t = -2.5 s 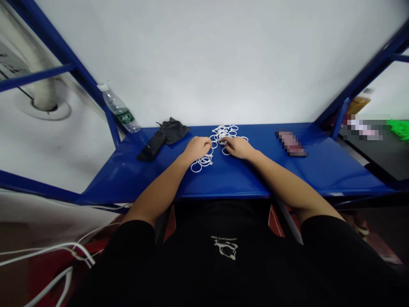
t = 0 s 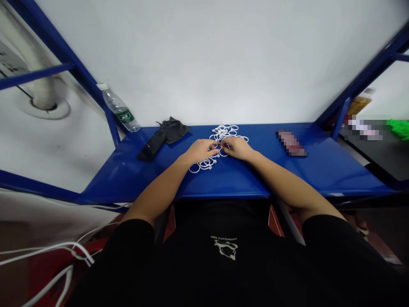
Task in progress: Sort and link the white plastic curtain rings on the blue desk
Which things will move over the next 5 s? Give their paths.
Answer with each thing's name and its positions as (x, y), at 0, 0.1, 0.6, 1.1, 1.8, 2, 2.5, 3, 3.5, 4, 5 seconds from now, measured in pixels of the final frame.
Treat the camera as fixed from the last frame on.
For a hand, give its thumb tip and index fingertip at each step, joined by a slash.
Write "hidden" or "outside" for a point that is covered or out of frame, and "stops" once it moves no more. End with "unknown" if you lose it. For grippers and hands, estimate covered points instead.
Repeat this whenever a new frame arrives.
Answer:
white plastic curtain ring: (224, 152) (223, 151) (233, 146) (233, 146) (233, 146) (233, 146) (233, 146) (233, 146) (232, 146) (228, 155) (229, 157)
left hand: (217, 151)/(219, 147) (217, 149)/(220, 145) (210, 144)/(214, 145) (205, 139)/(211, 143) (213, 138)/(213, 140) (213, 139)/(216, 136) (210, 140)/(217, 139) (208, 141)/(215, 145) (211, 143)/(217, 143) (214, 144)/(213, 149) (213, 149)/(214, 144)
right hand: (224, 148)/(221, 148) (223, 147)/(220, 147) (230, 138)/(230, 137) (245, 138)/(241, 136) (248, 135)/(243, 133) (246, 131)/(240, 128) (242, 130)/(237, 130) (241, 132)/(238, 136) (234, 142)/(230, 142) (229, 153)/(226, 153) (234, 147)/(230, 146)

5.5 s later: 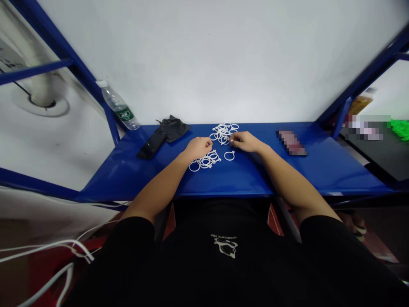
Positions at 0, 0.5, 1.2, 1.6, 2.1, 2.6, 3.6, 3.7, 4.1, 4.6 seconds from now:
left hand: (209, 147)/(212, 147) (208, 142)/(211, 142) (207, 142)/(212, 143) (211, 143)/(213, 144) (212, 143)/(216, 136) (209, 142)/(212, 144) (207, 141)/(212, 145) (207, 143)/(213, 148) stops
right hand: (233, 143)/(229, 143) (234, 141)/(231, 140) (236, 138)/(233, 139) (234, 141)/(232, 144) (227, 144)/(220, 142) (229, 144)/(224, 144) (225, 146)/(223, 150) (224, 148)/(223, 152) (225, 149)/(216, 148) (240, 136)/(235, 134)

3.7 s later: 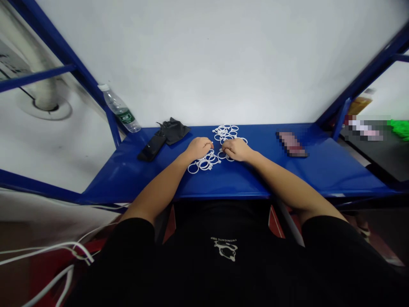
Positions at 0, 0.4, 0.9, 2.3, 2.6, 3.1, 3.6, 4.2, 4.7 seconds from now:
left hand: (208, 144)/(213, 150) (209, 147)/(215, 150) (215, 148)/(215, 150) (212, 140)/(215, 138) (211, 140)/(215, 138) (207, 142)/(215, 144) (209, 144)/(215, 142) (219, 147)/(221, 140) (213, 145)/(213, 142)
right hand: (224, 150)/(223, 154) (225, 151)/(216, 150) (240, 137)/(235, 135) (234, 132)/(229, 122) (238, 128)/(233, 124) (239, 128)/(234, 127) (229, 143)/(225, 148) (226, 145)/(220, 142) (230, 144)/(228, 144)

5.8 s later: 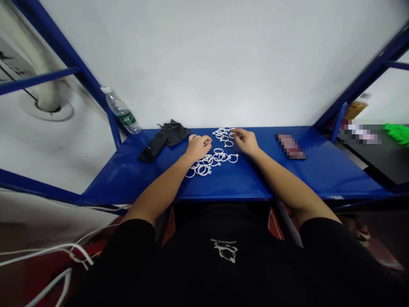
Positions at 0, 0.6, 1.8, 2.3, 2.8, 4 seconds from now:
left hand: (208, 143)/(212, 143) (207, 144)/(211, 146) (208, 145)/(219, 140) (207, 144)/(217, 139) (211, 146)/(216, 146) (211, 141)/(216, 138)
right hand: (232, 135)/(230, 131) (233, 138)/(231, 137) (226, 148)/(221, 151) (229, 142)/(224, 138) (229, 146)/(223, 143) (231, 141)/(229, 141)

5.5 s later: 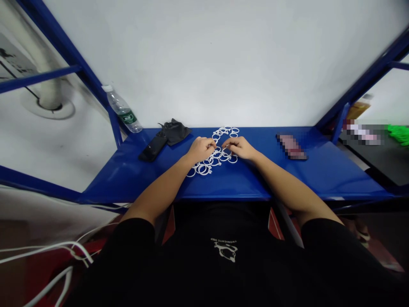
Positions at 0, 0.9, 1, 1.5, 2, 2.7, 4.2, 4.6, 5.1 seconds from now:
white plastic curtain ring: (216, 136) (216, 137) (213, 140) (213, 148) hidden hidden hidden hidden hidden
white plastic curtain ring: hidden (233, 138) (233, 139) (233, 140) (233, 141) (234, 142) (230, 147) stops
left hand: (211, 146)/(215, 147) (221, 149)/(218, 140) (219, 146)/(217, 139) (211, 149)/(214, 148) (209, 145)/(214, 143) (210, 144)/(215, 144) (213, 146)/(215, 147) (213, 146)/(215, 147) (213, 144)/(215, 134)
right hand: (228, 148)/(221, 148) (233, 143)/(228, 137) (235, 144)/(228, 137) (233, 143)/(228, 140) (235, 145)/(229, 144) (235, 142)/(230, 142) (227, 139)/(219, 135) (220, 136)/(216, 132) (223, 139)/(216, 132)

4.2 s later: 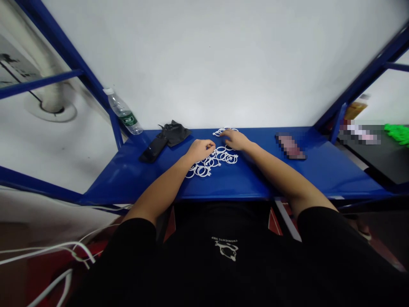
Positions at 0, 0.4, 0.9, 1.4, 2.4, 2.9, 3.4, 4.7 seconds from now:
white plastic curtain ring: (218, 134) (217, 134) (219, 134) (217, 139) (210, 134) (210, 139) (211, 143) hidden
left hand: (213, 147)/(215, 148) (213, 147)/(215, 148) (213, 145)/(215, 135) (213, 142)/(215, 140) (208, 140)/(215, 137) (206, 140)/(215, 140) (208, 145)/(216, 140) (216, 149)/(219, 149)
right hand: (226, 140)/(219, 136) (220, 137)/(215, 133) (223, 139)/(216, 133) (220, 144)/(217, 138) (237, 130)/(238, 125) (237, 130)/(237, 126) (236, 131)/(237, 130) (225, 136)/(224, 132)

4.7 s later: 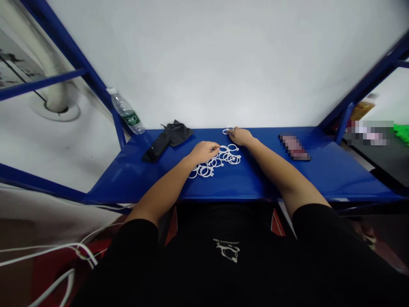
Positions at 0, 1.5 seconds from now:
white plastic curtain ring: (226, 131) (215, 136)
left hand: (218, 149)/(221, 149) (211, 142)/(212, 142)
right hand: (227, 136)/(227, 132) (219, 144)/(213, 139)

